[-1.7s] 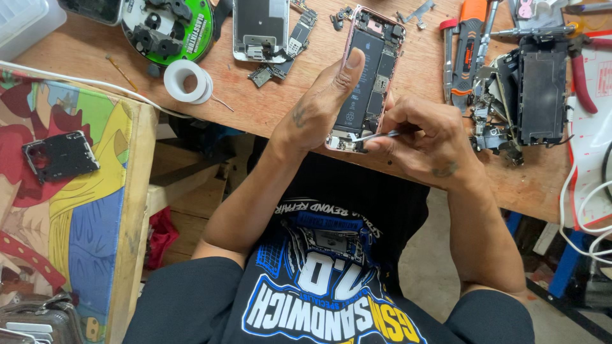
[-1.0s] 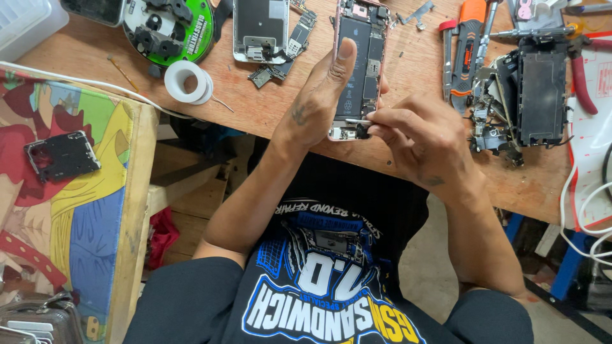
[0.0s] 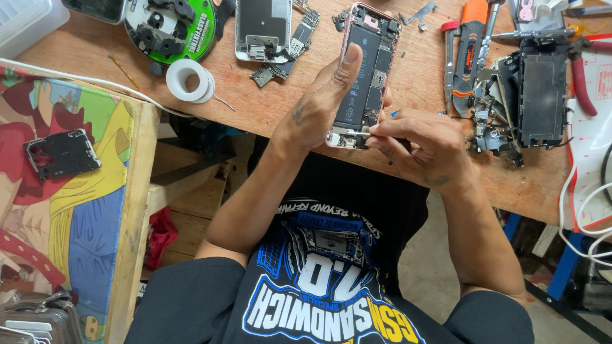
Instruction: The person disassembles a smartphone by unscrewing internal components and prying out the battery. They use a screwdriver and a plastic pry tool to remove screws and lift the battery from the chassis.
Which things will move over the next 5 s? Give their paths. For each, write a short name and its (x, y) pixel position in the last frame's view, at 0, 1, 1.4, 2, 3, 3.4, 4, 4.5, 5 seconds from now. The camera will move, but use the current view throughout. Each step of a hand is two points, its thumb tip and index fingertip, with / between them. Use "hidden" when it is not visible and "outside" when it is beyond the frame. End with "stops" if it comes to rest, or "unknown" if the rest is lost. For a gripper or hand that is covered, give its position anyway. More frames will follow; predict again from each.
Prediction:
left hand: (346, 52)/(387, 79) (344, 48)/(385, 76) (338, 49)/(380, 75) (344, 49)/(385, 77) (337, 51)/(380, 76) (333, 48)/(379, 70) (341, 49)/(383, 76) stops
right hand: (372, 140)/(376, 127) (375, 128)/(378, 121) (369, 139)/(381, 123) (370, 140)/(379, 128) (374, 134)/(378, 126) (366, 134)/(377, 117) (373, 134)/(378, 125) (374, 136)/(378, 126) (375, 141)/(378, 131)

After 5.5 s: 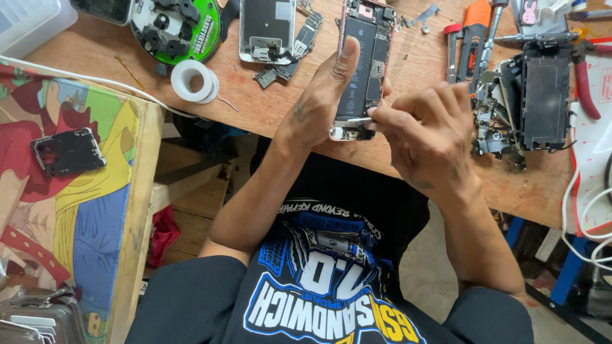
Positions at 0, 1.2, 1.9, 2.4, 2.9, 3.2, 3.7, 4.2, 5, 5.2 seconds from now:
opened rose-gold smartphone chassis with battery: (362, 70) (363, 71) (363, 73) (362, 73) (338, 55) (353, 63) (361, 66) (368, 72) (370, 74) (376, 83)
thin flat metal pry tool: (366, 120) (369, 127) (368, 131) (368, 137) (380, 179) (386, 128) hidden hidden hidden hidden
tiny black phone component with flex cable: hidden hidden hidden (361, 144) (373, 190) (371, 130) (405, 124) (384, 110) (405, 102) (398, 112)
left hand: (341, 47)/(384, 71) (344, 47)/(384, 76) (348, 51)/(384, 83) (345, 48)/(383, 80) (319, 28)/(365, 51) (321, 38)/(378, 60) (341, 48)/(382, 70) (356, 55)/(386, 72) (362, 56)/(387, 74) (375, 65)/(380, 83)
right hand: (380, 124)/(382, 118) (374, 130)/(379, 122) (374, 135)/(381, 125) (377, 140)/(379, 128) (390, 175)/(397, 168) (381, 136)/(391, 121) (407, 132)/(402, 128) (388, 123)/(380, 110) (413, 110)/(392, 107) (404, 120)/(387, 107)

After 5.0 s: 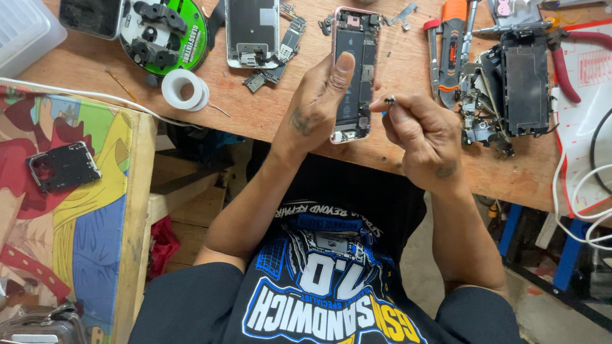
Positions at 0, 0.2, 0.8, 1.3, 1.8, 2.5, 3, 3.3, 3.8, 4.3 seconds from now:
opened rose-gold smartphone chassis with battery: (354, 75) (360, 84) (365, 86) (360, 89) (360, 89) (360, 89) (362, 88) (357, 93) (346, 86) (353, 118)
tiny black phone component with flex cable: (389, 100) (384, 110) (381, 97) (374, 99) (396, 125) (426, 159) stops
left hand: (344, 59)/(371, 74) (358, 66)/(365, 83) (351, 90)/(356, 52) (356, 101)/(366, 83) (335, 87)/(350, 75) (407, 144)/(419, 115) (347, 103)/(322, 55) (353, 88)/(348, 71) (349, 111)/(345, 97) (352, 124)/(366, 96)
right hand: (398, 107)/(378, 105) (390, 117)/(373, 106) (385, 106)/(369, 103) (378, 107)/(370, 91) (378, 119)/(381, 111) (441, 103)/(440, 87) (385, 128)/(393, 92) (385, 132)/(388, 107) (393, 99)/(398, 79) (388, 96)/(401, 69)

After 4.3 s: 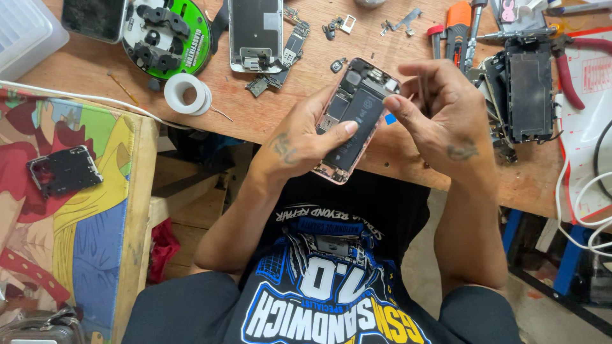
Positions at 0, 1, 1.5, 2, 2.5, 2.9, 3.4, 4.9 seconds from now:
thin flat metal pry tool: (422, 94) (385, 90) (377, 91) (386, 92) (382, 90) (388, 94) (386, 95) (388, 100)
left hand: (353, 126)/(367, 99) (350, 119)/(354, 92) (352, 123)/(360, 97) (351, 120)/(356, 94) (350, 120)/(357, 98) (350, 120)/(358, 98) (351, 123)/(358, 103) (353, 127)/(366, 95)
right hand: (389, 99)/(401, 71) (405, 102)/(395, 93) (395, 106)/(386, 95) (406, 102)/(394, 89) (407, 97)/(393, 90) (400, 103)/(399, 90) (404, 98)/(395, 87) (397, 101)/(401, 89)

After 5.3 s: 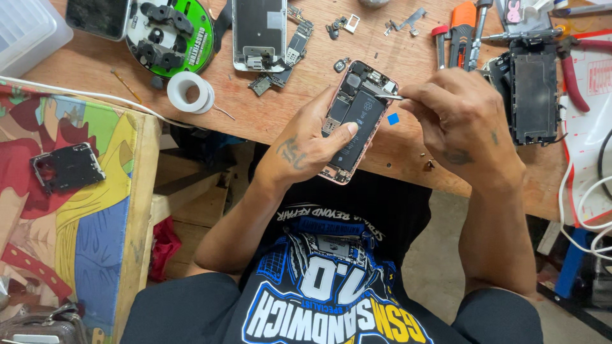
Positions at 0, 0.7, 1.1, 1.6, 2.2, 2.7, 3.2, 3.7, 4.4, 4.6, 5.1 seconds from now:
right hand: (402, 104)/(406, 92) (404, 102)/(400, 90) (396, 105)/(402, 93) (394, 102)/(402, 95) (394, 95)/(401, 90) (400, 97)/(402, 93) (393, 112)/(399, 101) (399, 102)/(401, 96) (402, 94)/(400, 86) (395, 104)/(402, 97) (399, 104)/(399, 90)

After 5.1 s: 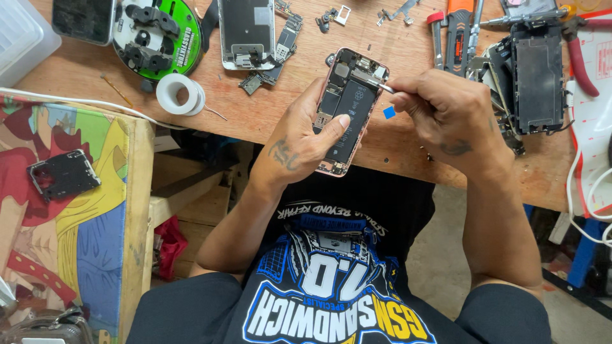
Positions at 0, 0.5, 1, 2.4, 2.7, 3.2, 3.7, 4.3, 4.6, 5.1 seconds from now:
left hand: (349, 117)/(355, 89) (347, 118)/(355, 94) (348, 117)/(355, 91) (319, 63)/(378, 62) (317, 62)/(378, 62) (318, 62)/(375, 71) (321, 59)/(379, 65) (321, 57)/(383, 53) (324, 63)/(376, 62) (323, 62)/(373, 62)
right hand: (395, 97)/(394, 82) (384, 94)/(396, 86) (390, 91)/(402, 86) (383, 94)/(393, 87) (382, 92)/(393, 85) (384, 89)/(395, 82) (385, 88)/(398, 82) (389, 91)/(399, 90) (382, 112)/(392, 103) (380, 92)/(394, 88)

